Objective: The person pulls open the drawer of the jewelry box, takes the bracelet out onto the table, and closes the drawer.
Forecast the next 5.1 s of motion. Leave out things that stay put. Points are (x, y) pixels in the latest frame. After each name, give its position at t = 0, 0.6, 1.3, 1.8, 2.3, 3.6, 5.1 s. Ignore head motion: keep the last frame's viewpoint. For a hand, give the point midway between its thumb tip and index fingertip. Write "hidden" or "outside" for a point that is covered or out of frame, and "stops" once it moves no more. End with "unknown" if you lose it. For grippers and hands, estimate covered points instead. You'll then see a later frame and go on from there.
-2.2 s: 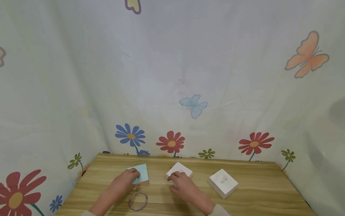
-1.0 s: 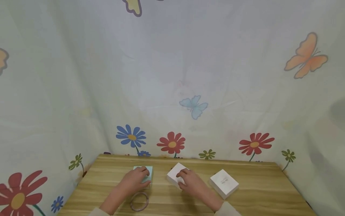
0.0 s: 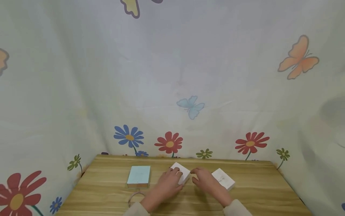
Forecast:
white jewelry box with sliding drawer: (177, 175) (176, 176) (174, 179) (175, 179) (174, 179) (170, 176) (168, 177)
left hand: (179, 178) (174, 181) (168, 183) (178, 179) (178, 180) (172, 177) (170, 179)
right hand: (188, 173) (187, 174) (187, 174) (186, 173) (186, 174) (182, 174) (175, 175)

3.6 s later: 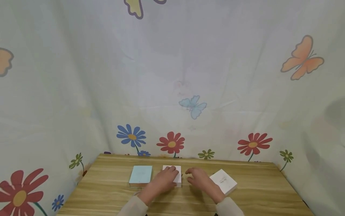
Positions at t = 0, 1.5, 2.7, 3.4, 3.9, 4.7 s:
right hand: (184, 174) (177, 175) (182, 175) (185, 176) (188, 176) (188, 175)

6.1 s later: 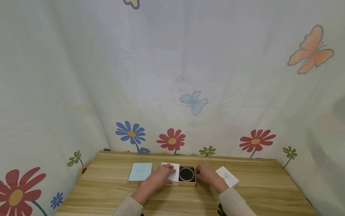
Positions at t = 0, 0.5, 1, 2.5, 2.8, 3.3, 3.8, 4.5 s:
right hand: (193, 174) (193, 173) (191, 168) (177, 171) stops

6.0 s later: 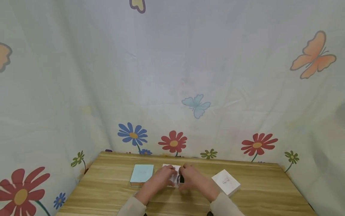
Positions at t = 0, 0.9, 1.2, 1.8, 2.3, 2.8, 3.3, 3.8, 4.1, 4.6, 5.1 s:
pale purple bangle bracelet: (183, 179) (180, 194) (179, 196) stops
right hand: (176, 179) (173, 193) (171, 191) (170, 196) (171, 192) (187, 176) (194, 172) (194, 175) (194, 174) (192, 174) (189, 174)

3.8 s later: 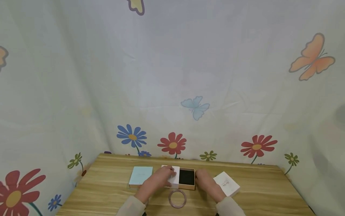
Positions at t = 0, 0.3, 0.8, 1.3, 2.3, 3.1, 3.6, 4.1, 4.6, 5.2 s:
right hand: (194, 177) (193, 176) (191, 176) (189, 176) (181, 175) (179, 176) (178, 175) (179, 177) (180, 183) (181, 184)

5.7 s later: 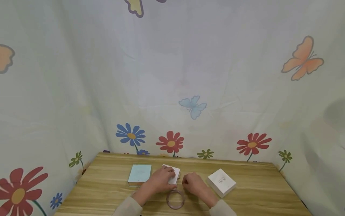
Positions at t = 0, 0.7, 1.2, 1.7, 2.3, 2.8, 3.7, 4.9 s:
left hand: (172, 180) (173, 181) (171, 180) (170, 180) (171, 177) (167, 179) (168, 177) (181, 178)
right hand: (180, 182) (180, 180) (180, 180) (181, 179) (182, 178) (182, 178) (179, 179) (195, 171)

